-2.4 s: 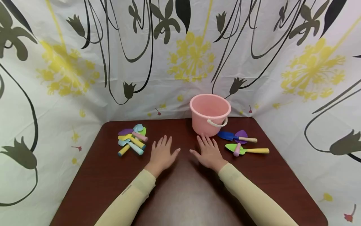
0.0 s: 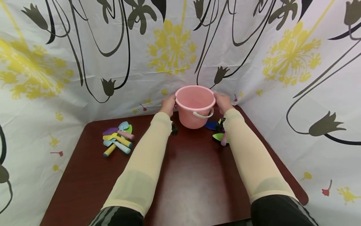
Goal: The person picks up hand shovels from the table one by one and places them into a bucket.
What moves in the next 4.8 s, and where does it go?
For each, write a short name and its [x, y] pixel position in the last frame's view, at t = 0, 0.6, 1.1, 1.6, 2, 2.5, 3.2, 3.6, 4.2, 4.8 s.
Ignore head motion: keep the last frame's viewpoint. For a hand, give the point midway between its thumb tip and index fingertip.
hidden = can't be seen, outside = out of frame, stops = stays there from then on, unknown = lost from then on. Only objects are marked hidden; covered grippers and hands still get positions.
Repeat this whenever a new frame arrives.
pink plastic bucket: [195, 107] [194, 108] [187, 111] [178, 117] [173, 122] [169, 126] stops
left hand: [180, 99] [180, 99] [171, 101] [160, 108] [155, 110] [150, 115] stops
right hand: [216, 94] [215, 95] [209, 99] [199, 103] [195, 108] [192, 112] [190, 114] [190, 113] [190, 113] [206, 113]

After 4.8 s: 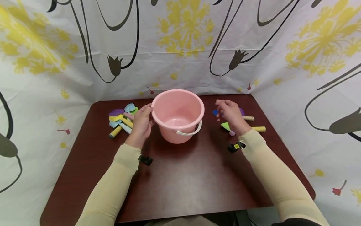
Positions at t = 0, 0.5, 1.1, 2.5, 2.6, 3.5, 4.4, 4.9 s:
blue shovel with wooden handle: [232, 116] [232, 116] [231, 115] [231, 114] [231, 114] [227, 107] [213, 94] [194, 100]
right hand: [219, 103] [242, 109] [247, 113] [242, 116] [241, 116] [238, 110] [227, 97] [212, 101]

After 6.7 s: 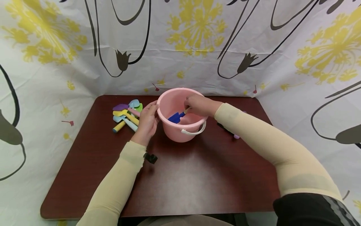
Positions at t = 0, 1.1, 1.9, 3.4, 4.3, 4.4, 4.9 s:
right hand: [189, 113] [189, 116] [189, 117] [213, 94] [239, 120] [241, 123] [241, 129]

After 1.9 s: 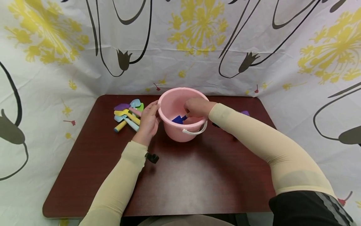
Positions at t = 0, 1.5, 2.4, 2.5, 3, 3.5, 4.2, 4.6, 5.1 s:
purple shovel with pink handle: [245, 114] [245, 114] [245, 114] [245, 114] [237, 120] [237, 120] [239, 121] stops
right hand: [190, 117] [215, 94] [241, 120] [243, 123] [242, 129] [242, 130] [245, 131] [247, 129] [249, 127]

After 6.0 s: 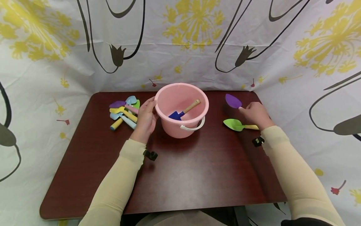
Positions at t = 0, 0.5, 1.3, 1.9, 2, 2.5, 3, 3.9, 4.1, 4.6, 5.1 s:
purple shovel with pink handle: [240, 107] [236, 98] [218, 91] [204, 96] [202, 98] [196, 102] [190, 107] [183, 115] [183, 117] stops
right hand: [247, 112] [243, 103] [228, 95] [215, 100] [214, 101] [207, 103] [201, 107] [192, 115] [191, 116] [189, 117] [188, 118]

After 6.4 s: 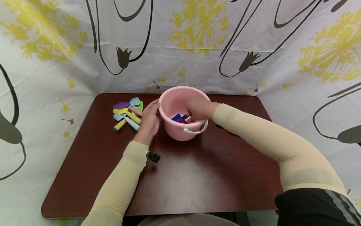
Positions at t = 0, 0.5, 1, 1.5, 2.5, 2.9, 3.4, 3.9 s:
right hand: [195, 119] [195, 114] [200, 102] [224, 102] [252, 123] [256, 128] [255, 130] [255, 132]

